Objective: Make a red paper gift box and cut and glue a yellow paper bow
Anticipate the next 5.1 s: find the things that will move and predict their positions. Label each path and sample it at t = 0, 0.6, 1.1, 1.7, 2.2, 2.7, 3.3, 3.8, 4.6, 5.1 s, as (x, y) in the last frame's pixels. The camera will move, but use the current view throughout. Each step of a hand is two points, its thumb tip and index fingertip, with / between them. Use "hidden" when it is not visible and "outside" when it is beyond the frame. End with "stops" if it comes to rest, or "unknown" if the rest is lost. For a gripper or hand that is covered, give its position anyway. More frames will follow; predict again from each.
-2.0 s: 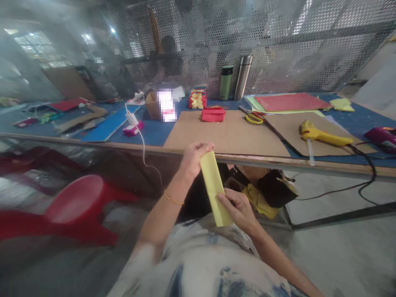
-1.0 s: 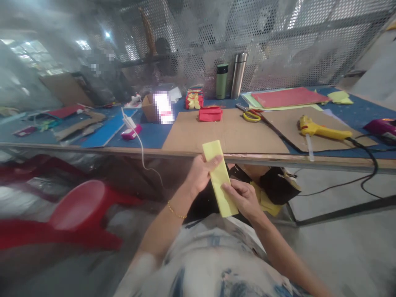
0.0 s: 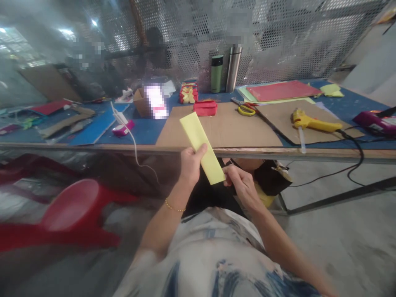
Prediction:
folded yellow paper strip: (202, 148) (208, 150) (206, 147) (206, 149) (215, 159) (212, 167) (226, 164) (217, 143) (221, 141) (219, 140)
left hand: (211, 144)/(206, 151) (216, 145)/(211, 154) (215, 145)/(209, 152) (216, 146)/(210, 152) (224, 148)/(218, 153) (217, 134)/(208, 140) (234, 152)/(227, 157) (221, 129)/(215, 136) (220, 135)/(215, 124) (218, 140)/(223, 141)
right hand: (226, 168)/(222, 181) (209, 179)/(216, 187) (210, 178)/(212, 187) (216, 172)/(220, 183) (218, 172)/(227, 186) (215, 179)/(224, 191) (227, 160)/(236, 175) (224, 165)/(229, 182) (224, 151)/(229, 162) (225, 150)/(232, 162)

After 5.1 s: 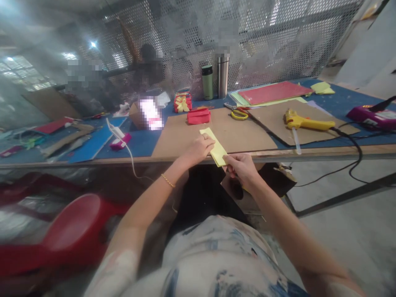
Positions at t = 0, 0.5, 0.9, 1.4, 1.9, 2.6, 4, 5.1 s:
folded yellow paper strip: (215, 147) (216, 145) (215, 145) (215, 144) (215, 144) (212, 139) stops
left hand: (214, 147)/(219, 148) (210, 144)/(217, 143) (210, 143)/(217, 142) (208, 148)/(216, 148) (209, 156)/(212, 153) (213, 148)/(212, 154) (213, 150)/(211, 150) (214, 151)/(214, 148)
right hand: (221, 157)/(229, 169) (226, 147)/(230, 165) (222, 161)/(216, 159) (225, 156)/(217, 159) (228, 155)/(221, 153) (219, 145)/(233, 152) (221, 145)/(219, 140) (220, 148)/(214, 148)

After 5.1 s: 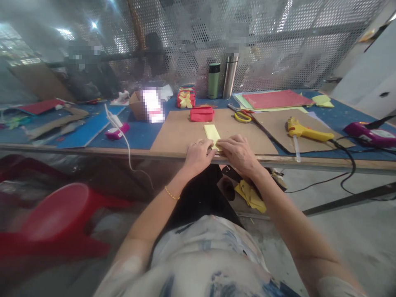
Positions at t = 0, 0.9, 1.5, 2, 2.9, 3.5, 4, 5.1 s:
folded yellow paper strip: (213, 138) (213, 138) (212, 138) (216, 145) (239, 169) (238, 171) (233, 172) (217, 171)
left hand: (214, 150)/(215, 147) (215, 151)/(215, 148) (219, 154)/(216, 150) (218, 166)/(218, 169) (222, 188)/(215, 192) (224, 191)/(217, 196) (218, 186)/(217, 195) (212, 183)/(211, 187)
right hand: (221, 148)/(215, 147) (219, 151)/(215, 148) (219, 152)/(214, 149) (219, 162)/(215, 160) (223, 182)/(223, 182) (223, 185)/(222, 186) (219, 187)/(218, 184) (218, 187)/(225, 177)

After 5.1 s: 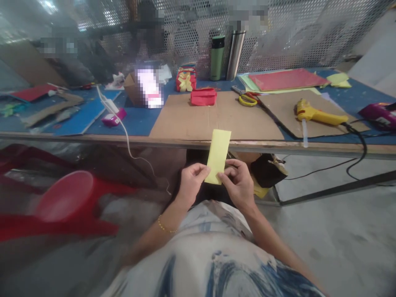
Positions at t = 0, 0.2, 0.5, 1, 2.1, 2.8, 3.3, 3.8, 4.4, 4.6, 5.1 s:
folded yellow paper strip: (218, 157) (218, 158) (220, 158) (223, 162) (220, 161) (220, 166) (220, 162) (224, 166) (227, 160) stops
left hand: (213, 169)/(212, 173) (212, 169)/(207, 158) (212, 172)/(211, 168) (215, 179)/(219, 169) (217, 183)/(219, 178) (212, 185)/(218, 182) (211, 180)/(215, 177) (216, 182)/(221, 178) (217, 179)/(213, 167) (223, 180)/(218, 188) (222, 178)/(217, 187)
right hand: (219, 172)/(226, 163) (220, 173)/(224, 158) (220, 174)/(218, 171) (226, 179)/(220, 174) (227, 185)/(220, 174) (227, 187)/(221, 177) (227, 183)/(229, 165) (225, 177)/(228, 189) (221, 176)/(221, 182) (221, 174)/(222, 182) (219, 177)/(222, 187)

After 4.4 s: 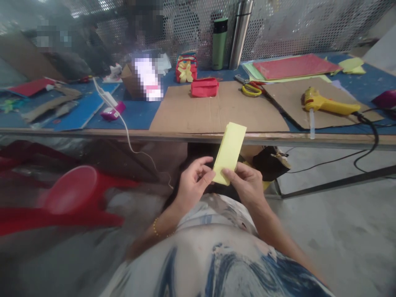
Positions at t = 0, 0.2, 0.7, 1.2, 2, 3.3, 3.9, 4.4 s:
folded yellow paper strip: (228, 153) (230, 152) (228, 154) (223, 155) (217, 152) (236, 153) (234, 153) (230, 154)
left hand: (218, 172)/(214, 161) (224, 173)/(219, 181) (223, 172)/(218, 180) (216, 169)/(212, 182) (214, 167)/(208, 179) (219, 169)/(212, 182) (218, 167)/(213, 179) (213, 165)/(209, 177)
right hand: (222, 169)/(222, 176) (222, 168)/(222, 175) (220, 171)/(223, 180) (219, 170)/(222, 183) (214, 175)/(219, 185) (222, 167)/(222, 172) (221, 168)/(221, 173) (218, 165)/(220, 177)

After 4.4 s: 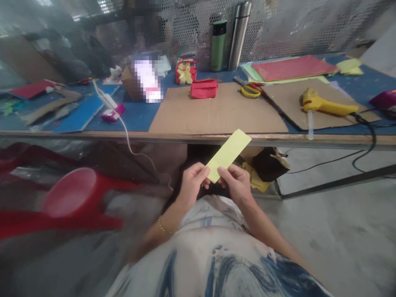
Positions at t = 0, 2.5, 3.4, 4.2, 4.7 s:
folded yellow paper strip: (228, 156) (171, 106) (197, 117) (194, 118) (199, 119)
scissors with yellow and red handles: (249, 89) hidden (209, 151) (201, 143) (207, 140)
left hand: (211, 168)/(208, 179) (161, 124)/(161, 133) (181, 132)/(182, 140) (179, 127)/(178, 132) (175, 123)/(171, 131)

